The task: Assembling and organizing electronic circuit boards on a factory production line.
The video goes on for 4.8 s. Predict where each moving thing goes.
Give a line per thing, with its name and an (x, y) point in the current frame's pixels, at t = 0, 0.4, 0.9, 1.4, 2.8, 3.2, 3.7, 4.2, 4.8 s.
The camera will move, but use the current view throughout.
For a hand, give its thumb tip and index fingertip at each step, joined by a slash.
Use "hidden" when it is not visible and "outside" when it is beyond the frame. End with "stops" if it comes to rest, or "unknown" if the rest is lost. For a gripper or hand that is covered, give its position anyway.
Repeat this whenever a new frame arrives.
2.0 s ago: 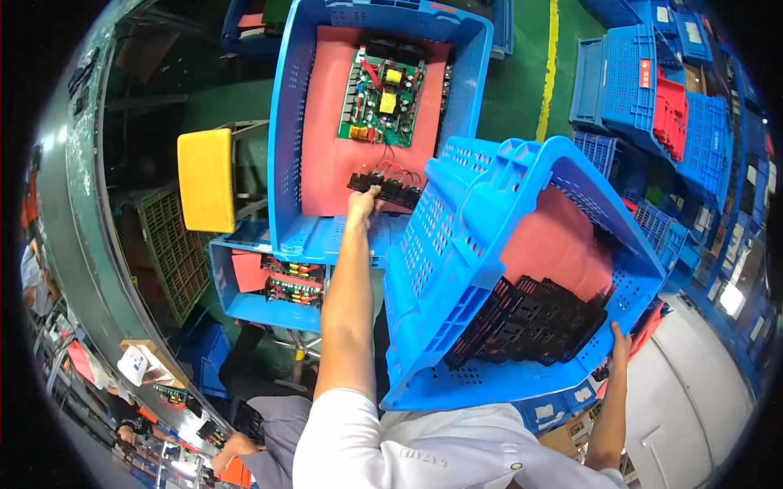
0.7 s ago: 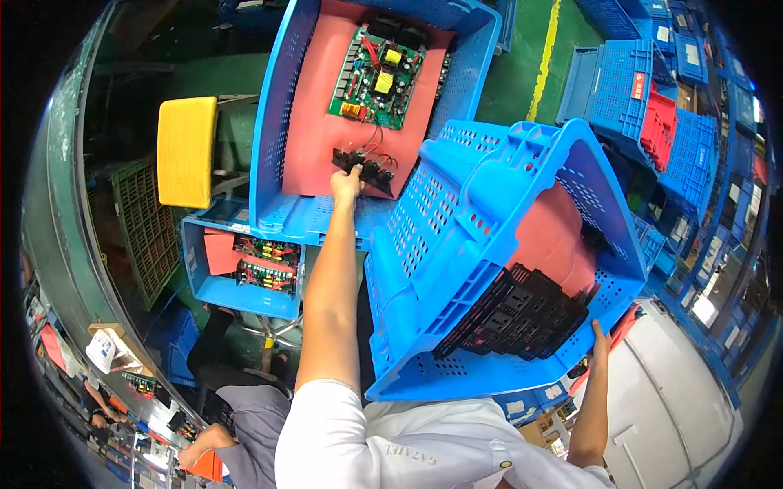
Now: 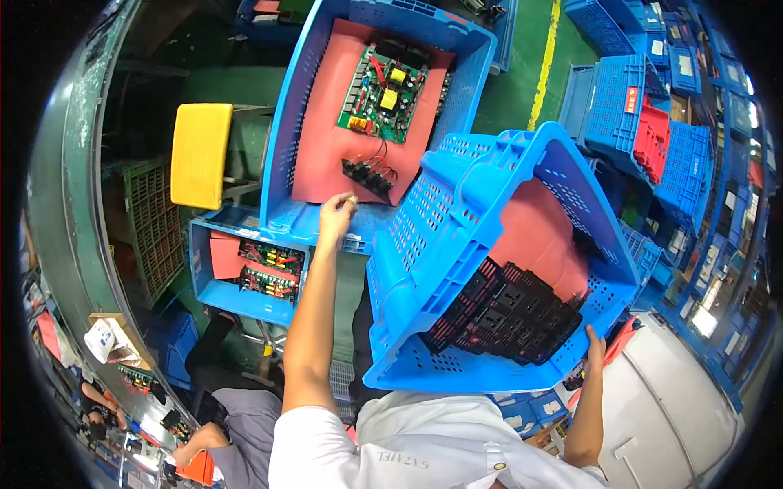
blue crate of black panels: (502, 267) (502, 260) (502, 264) (502, 267) (601, 316) (641, 297) (674, 266) (692, 241) (696, 206)
left hand: (352, 199)/(352, 198) (401, 266)/(411, 253) (456, 308)/(431, 247) (457, 302)/(437, 236) (544, 268)/(515, 251) (639, 211)/(627, 191) (694, 182)/(689, 161) (707, 165)/(702, 147) (704, 135)/(698, 118)
right hand: (589, 325)/(589, 323) (587, 325)/(587, 323) (586, 324)/(587, 321) (584, 326)/(584, 323) (631, 345)/(627, 338) (631, 366)/(630, 361) (642, 352)/(636, 358) (672, 317)/(665, 315) (687, 286)/(679, 284)

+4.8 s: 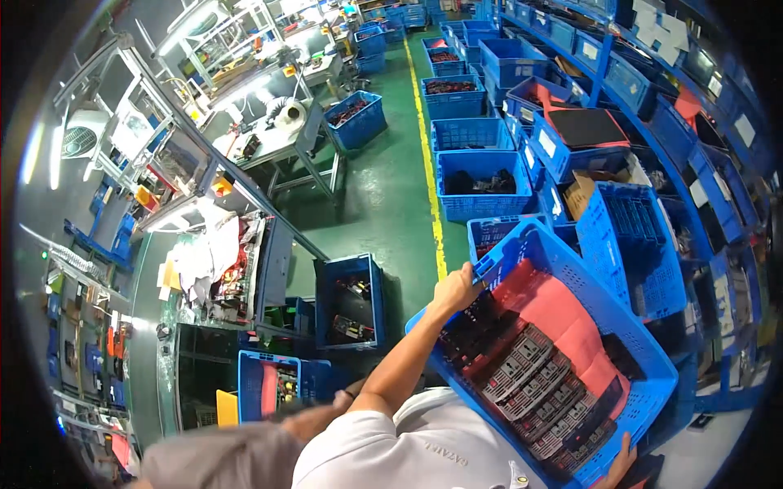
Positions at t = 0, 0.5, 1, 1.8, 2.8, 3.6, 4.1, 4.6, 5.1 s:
blue crate of black panels: (547, 361) (464, 258) (403, 164) (366, 105) (369, 124) (352, 162) stops
left hand: (485, 283)/(466, 275) (402, 224)/(388, 223) (342, 178)/(332, 183) (325, 139)/(318, 147) (353, 166)/(353, 175) (360, 203)/(360, 210) (372, 186)/(372, 193) (358, 182)/(359, 189) (336, 197)/(338, 202)
right hand: (629, 433)/(626, 433) (595, 331)/(596, 334) (522, 173)/(527, 178) (442, 88)/(448, 92) (403, 97)/(406, 97) (365, 143)/(365, 137) (439, 150)/(442, 149) (386, 132)/(388, 135) (368, 155)/(371, 157)

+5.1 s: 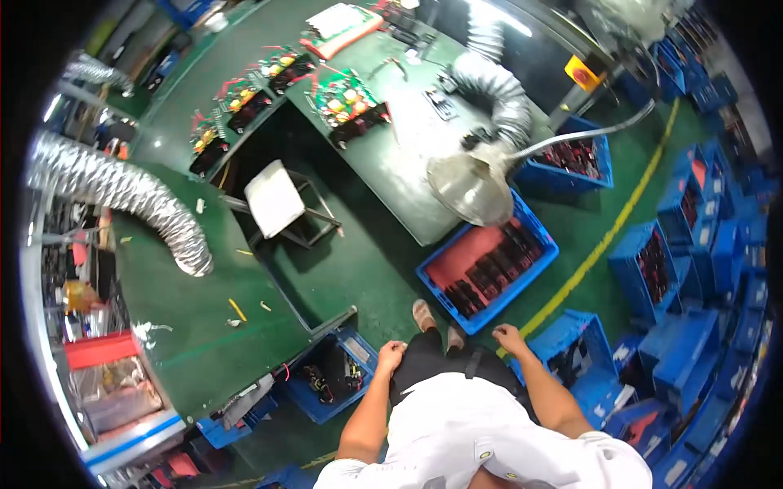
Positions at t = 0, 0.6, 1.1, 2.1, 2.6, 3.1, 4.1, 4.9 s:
green circuit board with red wires: (207, 144) (207, 144) (207, 144) (213, 150) (212, 148) (218, 74) (333, 18) (336, 17)
left hand: (404, 343)/(401, 343) (344, 278)/(345, 279) (234, 161)/(239, 167) (220, 174)/(225, 176) (213, 171)/(219, 172) (217, 103)/(222, 102) (363, 24)/(369, 42) (272, 109)/(275, 119)
right hand: (492, 332)/(493, 331) (389, 233)/(389, 235) (383, 126)/(388, 131) (391, 146)/(396, 152) (374, 135)/(379, 137) (374, 146)/(390, 147) (375, 139)/(391, 143) (390, 136)/(391, 138)

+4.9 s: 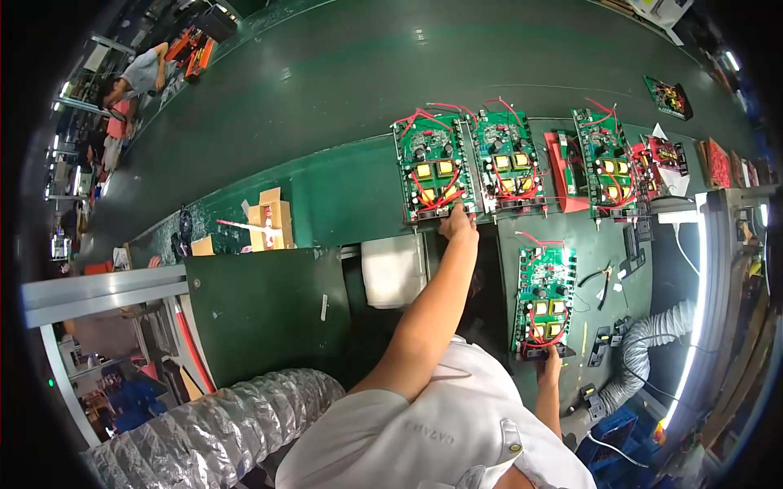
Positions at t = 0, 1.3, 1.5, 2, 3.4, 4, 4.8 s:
green circuit board with red wires: (433, 169) (310, 191) (303, 194) (308, 189) stops
green circuit board with red wires: (508, 160) (508, 160) (508, 160) (508, 160) (506, 166) (506, 169) (529, 277)
left hand: (460, 203)/(454, 211) (323, 231)/(307, 223) (312, 206)/(313, 212) (398, 204)/(384, 201) (389, 187)/(375, 181) (388, 188)/(374, 182) (381, 186)/(368, 180)
right hand: (548, 344)/(546, 340) (540, 341)/(543, 340) (537, 339)/(539, 339) (546, 351)/(546, 350) (515, 199)/(514, 203) (517, 203)/(517, 207) (542, 333)/(542, 331)

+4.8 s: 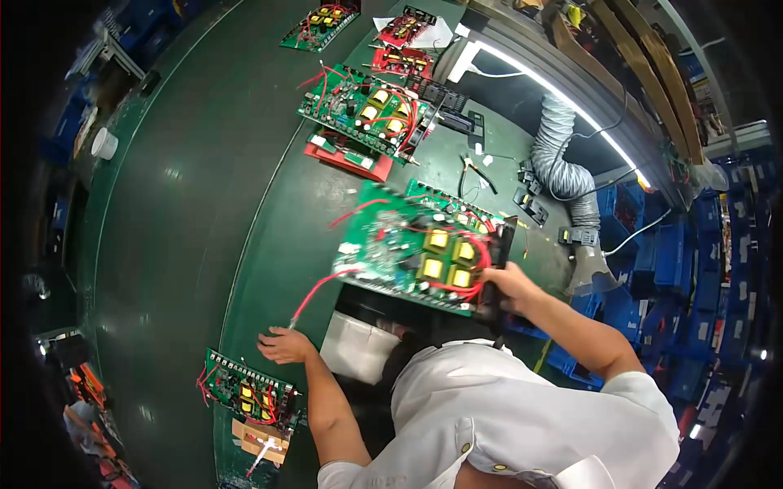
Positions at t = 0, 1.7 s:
green circuit board with red wires: (422, 251) (358, 193)
left hand: (270, 330)/(260, 338) (260, 247)/(239, 251)

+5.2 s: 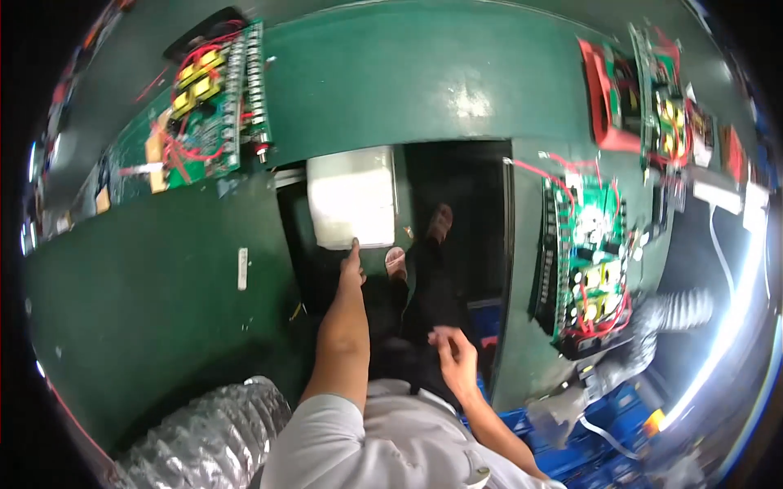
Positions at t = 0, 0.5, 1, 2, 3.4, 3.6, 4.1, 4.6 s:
green circuit board with red wires: (591, 259) (591, 259) (591, 259) (551, 250) stops
white-topped stool: (352, 198) (346, 211) (380, 254) (360, 238) stops
narrow green circuit board with black ends: hidden hidden hidden (227, 70) (242, 71) (240, 72) (239, 70) (244, 63)
left hand: (354, 240)/(353, 259) (333, 236)/(345, 230) (381, 268)/(379, 261) (577, 190)/(550, 156) (262, 103)/(258, 103) (262, 98)/(253, 97) (260, 95)/(251, 85) (255, 92)/(248, 84)
right hand: (441, 338)/(437, 332) (439, 408)/(438, 402) (493, 390)/(496, 370) (576, 312)/(565, 290) (553, 312)/(547, 303) stops

